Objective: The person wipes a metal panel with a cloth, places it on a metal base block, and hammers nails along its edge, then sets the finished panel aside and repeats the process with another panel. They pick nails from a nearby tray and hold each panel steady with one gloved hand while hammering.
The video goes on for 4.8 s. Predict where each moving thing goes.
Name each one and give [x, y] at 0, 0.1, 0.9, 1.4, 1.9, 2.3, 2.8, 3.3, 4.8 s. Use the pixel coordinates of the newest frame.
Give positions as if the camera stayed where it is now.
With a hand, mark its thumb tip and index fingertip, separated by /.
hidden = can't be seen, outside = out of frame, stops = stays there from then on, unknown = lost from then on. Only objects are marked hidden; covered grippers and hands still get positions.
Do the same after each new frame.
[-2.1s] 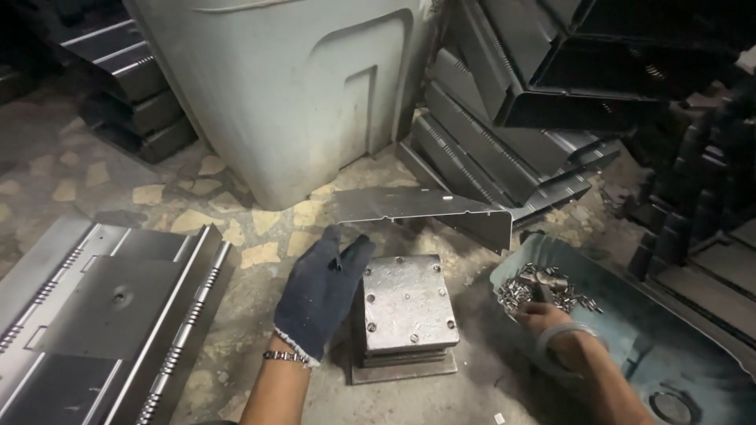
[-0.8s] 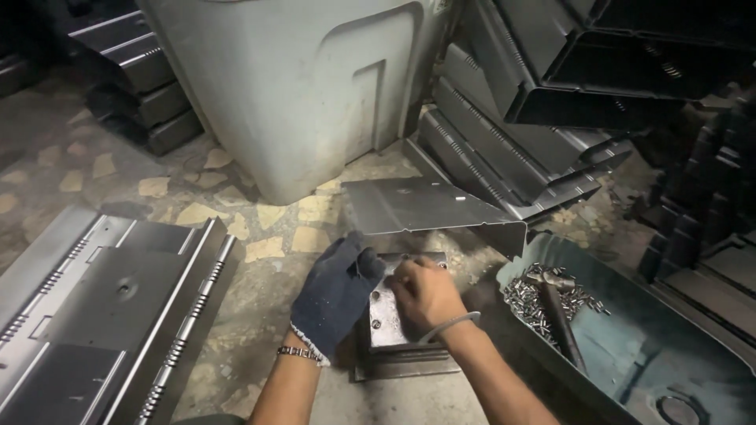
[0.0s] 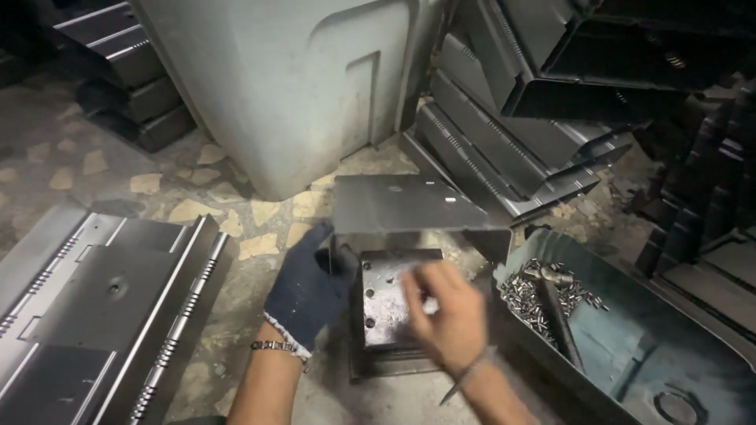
vented grey metal panel: [413, 205] [412, 201] [413, 210] [402, 226] [395, 228] [401, 223] [400, 228] stops
dark-handled hammer: [556, 315] [556, 315] [556, 315] [556, 315] [556, 315] [556, 315] [556, 315] [556, 315] [431, 314]
left hand: [329, 232]/[333, 232] [346, 237]/[338, 225] [364, 256]/[338, 222] [348, 295]/[349, 250] [347, 237]/[359, 245] [355, 246]/[361, 263] [362, 249]/[362, 267] [365, 251]/[361, 272] [368, 258]/[347, 276]
right hand: [417, 278]/[426, 282] [396, 283]/[402, 275] [381, 286]/[393, 288] [486, 236]/[477, 252] [464, 244]/[462, 269] [467, 262]/[459, 270] [463, 266]/[464, 277] [464, 270]/[470, 282] [436, 339]/[457, 342]

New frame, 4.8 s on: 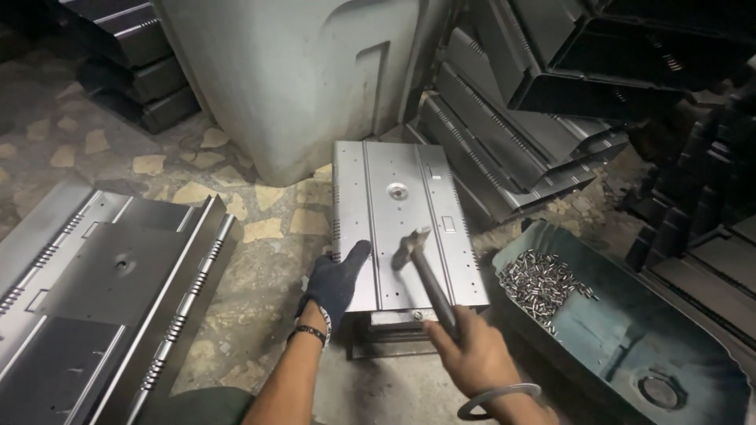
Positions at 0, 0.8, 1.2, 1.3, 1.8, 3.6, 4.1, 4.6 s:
dark-handled hammer: [432, 287] [637, 137] [432, 292] [465, 259] [564, 291] hidden hidden hidden
left hand: [367, 245]/[346, 263] [369, 245]/[348, 260] [370, 248]/[350, 259] [371, 249]/[351, 260] [369, 246]/[367, 257] unknown
right hand: [432, 321]/[452, 324] [534, 223]/[541, 231] [443, 333]/[461, 334] [456, 317]/[475, 323] [568, 296]/[573, 299] [541, 219]/[527, 226] [531, 226]/[516, 232] [529, 230]/[517, 242]

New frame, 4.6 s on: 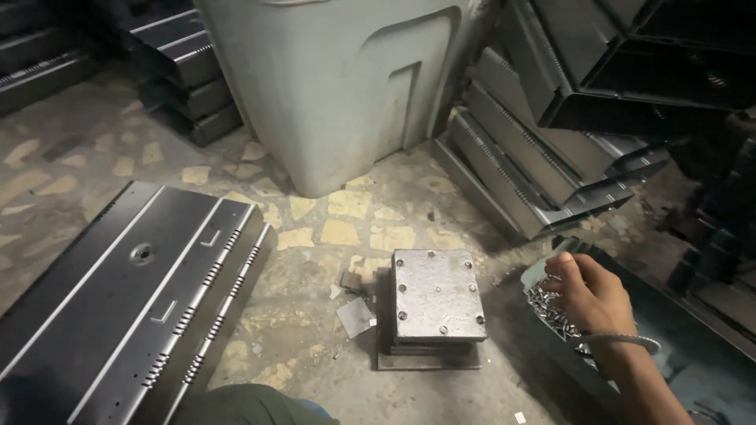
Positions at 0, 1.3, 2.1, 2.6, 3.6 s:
right hand: [564, 252]/[550, 263] [546, 314]/[544, 312] [451, 293]/[451, 287] [471, 286]/[473, 274] [476, 283]/[480, 279]

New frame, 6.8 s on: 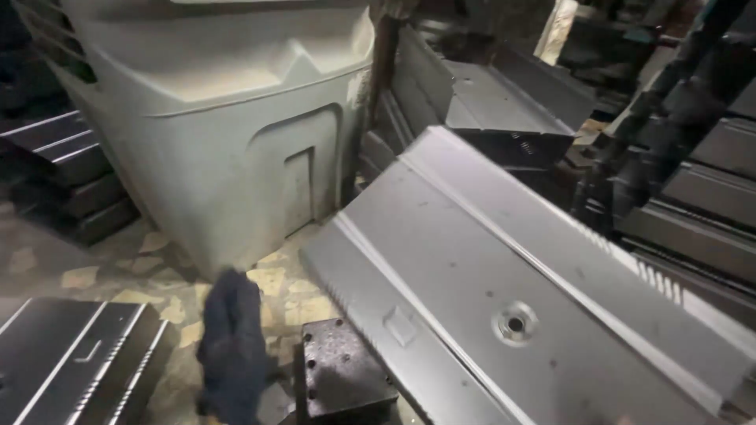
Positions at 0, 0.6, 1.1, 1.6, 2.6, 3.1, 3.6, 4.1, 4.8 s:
vented grey metal panel: hidden [432, 324] [311, 244] [322, 313] [311, 324] [310, 308] [309, 292] stops
left hand: [250, 298]/[236, 285] [295, 418]/[282, 301] [233, 305]/[262, 302] [276, 342]/[287, 340] [259, 341]/[270, 351] [252, 336]/[258, 338] [230, 319]/[241, 319] stops

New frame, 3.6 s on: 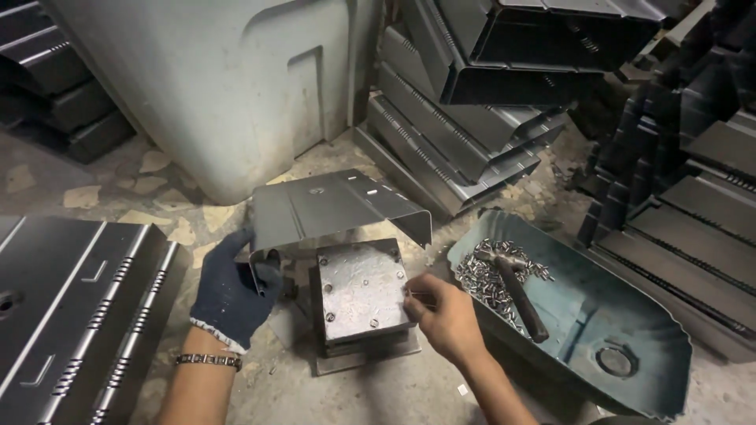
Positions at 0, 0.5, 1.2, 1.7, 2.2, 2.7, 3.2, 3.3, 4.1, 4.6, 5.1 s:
vented grey metal panel: [331, 208] [329, 210] [329, 206] [329, 202] [331, 230] [349, 178] [344, 219] [345, 224] [347, 228] [346, 228] [342, 239]
left hand: [245, 231]/[257, 232] [246, 232]/[258, 232] [240, 232]/[255, 230] [243, 235]/[258, 230] [276, 245]/[285, 253] [294, 272]/[308, 252] [310, 254]/[303, 251] [310, 256]/[303, 253] [314, 261]/[311, 262] [312, 259]/[309, 264] [309, 268]/[308, 278]
right hand: [409, 301]/[411, 290] [410, 311]/[417, 307] [413, 270]/[411, 260] [401, 272]/[401, 266] [442, 231]/[417, 246] [441, 236]/[419, 226] [427, 275]/[408, 260] [426, 277]/[406, 263] [429, 282]/[412, 267] [429, 282]/[411, 266] [426, 281]/[407, 271]

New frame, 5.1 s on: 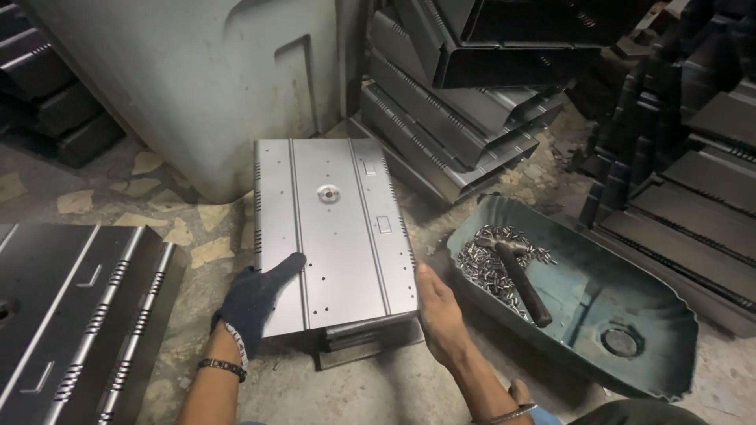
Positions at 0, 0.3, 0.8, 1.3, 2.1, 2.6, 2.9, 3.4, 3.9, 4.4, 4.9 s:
dark-handled hammer: [521, 280] [521, 280] [521, 280] [521, 280] [521, 280] [521, 280] [521, 280] [521, 280] [521, 280] [521, 280] [508, 256]
left hand: [298, 260]/[300, 270] [299, 260]/[302, 265] [296, 259]/[302, 266] [294, 260]/[298, 273] [292, 264]/[293, 281] stops
right hand: [421, 266]/[402, 257] [422, 266]/[402, 256] [422, 265]/[402, 256] [420, 265]/[401, 258] [421, 267]/[402, 258] [421, 267]/[403, 258] [421, 268]/[405, 257] [421, 268]/[405, 258] [421, 269]/[405, 259] [418, 266]/[403, 256] [506, 258]/[512, 250]

